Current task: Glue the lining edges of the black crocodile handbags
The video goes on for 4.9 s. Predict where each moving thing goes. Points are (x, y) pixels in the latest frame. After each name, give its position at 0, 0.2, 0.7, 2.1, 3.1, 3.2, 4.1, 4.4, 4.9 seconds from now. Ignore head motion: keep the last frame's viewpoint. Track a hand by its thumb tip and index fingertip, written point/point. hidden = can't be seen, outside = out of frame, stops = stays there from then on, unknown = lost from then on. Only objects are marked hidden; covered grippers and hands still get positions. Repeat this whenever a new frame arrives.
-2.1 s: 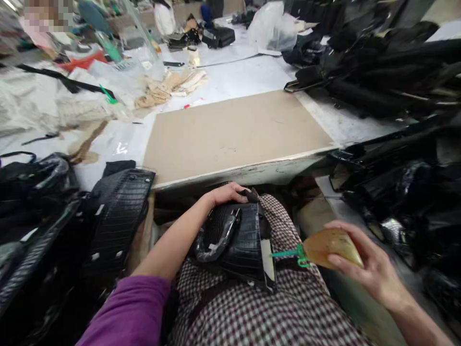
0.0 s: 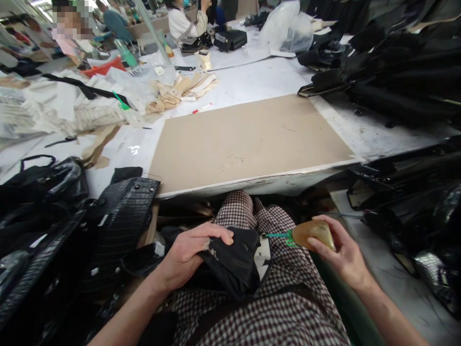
amber glue bottle with green nozzle: (312, 235) (313, 237) (312, 240) (324, 252) (320, 287) (321, 293) (319, 275) (321, 288) (319, 274)
black crocodile handbag: (220, 259) (219, 265) (221, 271) (219, 279) (220, 285) stops
left hand: (217, 243)/(228, 247) (219, 249)/(229, 255) (218, 257)/(229, 265) (215, 270)/(226, 279) (217, 285)/(229, 297) stops
right hand: (311, 239)/(316, 222) (311, 238)/(314, 222) (312, 242)/(316, 226) (324, 249)/(321, 235) (318, 283)/(314, 265) (319, 285)/(315, 267) (318, 270)/(318, 255) (320, 280)/(315, 263) (318, 272)/(322, 255)

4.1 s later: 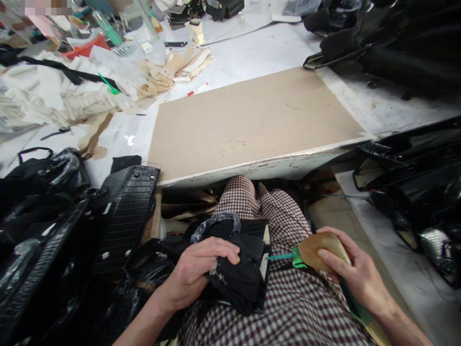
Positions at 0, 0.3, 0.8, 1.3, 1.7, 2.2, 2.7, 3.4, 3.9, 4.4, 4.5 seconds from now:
amber glue bottle with green nozzle: (321, 252) (323, 263) (322, 251) (357, 250) (387, 245) (439, 279) (377, 234) (310, 181) (369, 240) (349, 240) (339, 232)
black crocodile handbag: (225, 262) (224, 263) (224, 263) (225, 238) (231, 221) (269, 291) (277, 284) (249, 249) (230, 239) (240, 241) (240, 242)
left hand: (224, 264)/(235, 273) (225, 265)/(235, 274) (224, 264)/(235, 272) (214, 238)/(225, 236) (218, 186)/(221, 186) (214, 242)/(212, 247) (249, 269)/(233, 235) (283, 261)/(313, 266) (239, 193)/(245, 189) (257, 200)/(263, 200) (258, 199)/(264, 201)
right hand: (321, 247)/(320, 234) (322, 257)/(317, 241) (320, 250)/(324, 234) (371, 241)/(338, 231) (413, 238)/(361, 220) outside/(396, 233) (425, 236)/(351, 206) (343, 170)/(303, 179) (383, 243)/(368, 211) (346, 244)/(351, 218) (337, 238)/(343, 214)

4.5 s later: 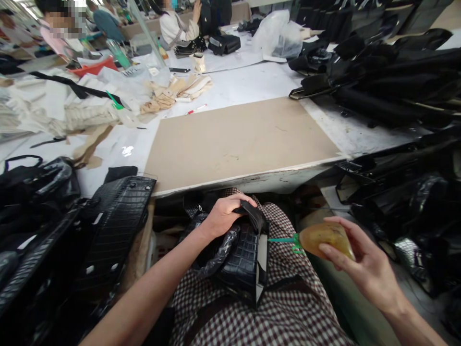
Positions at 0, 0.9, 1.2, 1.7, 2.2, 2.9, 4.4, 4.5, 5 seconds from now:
amber glue bottle with green nozzle: (324, 240) (320, 269) (324, 267) (326, 259) (319, 239) (322, 248) (346, 245) (333, 238) (315, 221)
black crocodile handbag: (233, 252) (233, 255) (233, 254) (234, 253) (233, 253) (233, 255) (225, 236) (226, 234) (225, 227)
left hand: (251, 209)/(257, 211) (252, 210)/(257, 212) (252, 210)/(257, 212) (251, 210)/(255, 211) (252, 210)/(256, 211) (252, 210)/(257, 211) (210, 233)/(219, 236) (214, 230)/(219, 236) (212, 220)/(216, 226)
right hand: (322, 245)/(327, 224) (318, 271)/(317, 246) (322, 273)/(322, 249) (325, 261)/(329, 242) (317, 244)/(324, 225) (321, 254)/(325, 232) (349, 244)/(347, 229) (335, 240)/(338, 223) (314, 229)/(320, 207)

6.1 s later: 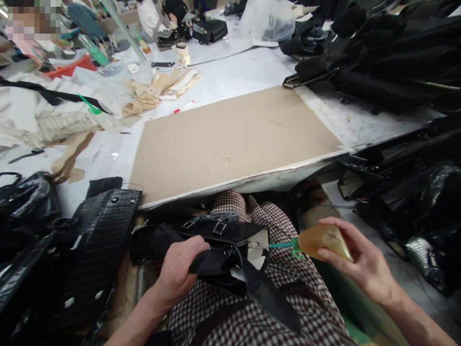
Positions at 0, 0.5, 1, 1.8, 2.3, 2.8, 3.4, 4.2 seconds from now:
amber glue bottle with green nozzle: (322, 243) (321, 250) (322, 260) (322, 297) (329, 284) (331, 288) (323, 301) (335, 292)
black crocodile handbag: (216, 254) (216, 257) (217, 259) (218, 266) (217, 264) stops
left hand: (199, 251)/(210, 256) (201, 261)/(212, 266) (201, 288)/(208, 285) (202, 292)/(210, 291) (201, 291)/(207, 290) (204, 292)/(210, 291) (205, 289)/(210, 290) (201, 287)/(208, 285)
right hand: (319, 247)/(321, 224) (320, 255)/(320, 232) (321, 260)/(324, 240) (322, 292)/(319, 270) (329, 282)/(333, 263) (330, 287)/(333, 265) (323, 297)/(321, 272) (334, 290)/(340, 271)

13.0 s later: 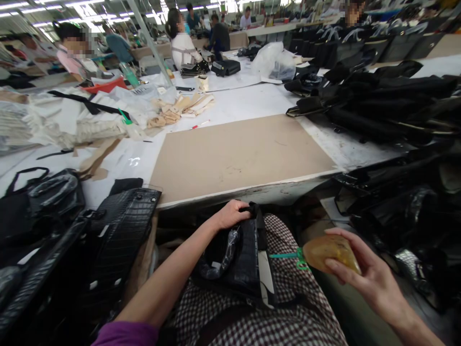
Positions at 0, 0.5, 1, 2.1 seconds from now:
amber glue bottle with green nozzle: (329, 254) (323, 253) (329, 269) (324, 254)
right hand: (326, 258)/(328, 235) (321, 257)/(319, 234) (326, 272)/(320, 246) (323, 259)/(323, 237)

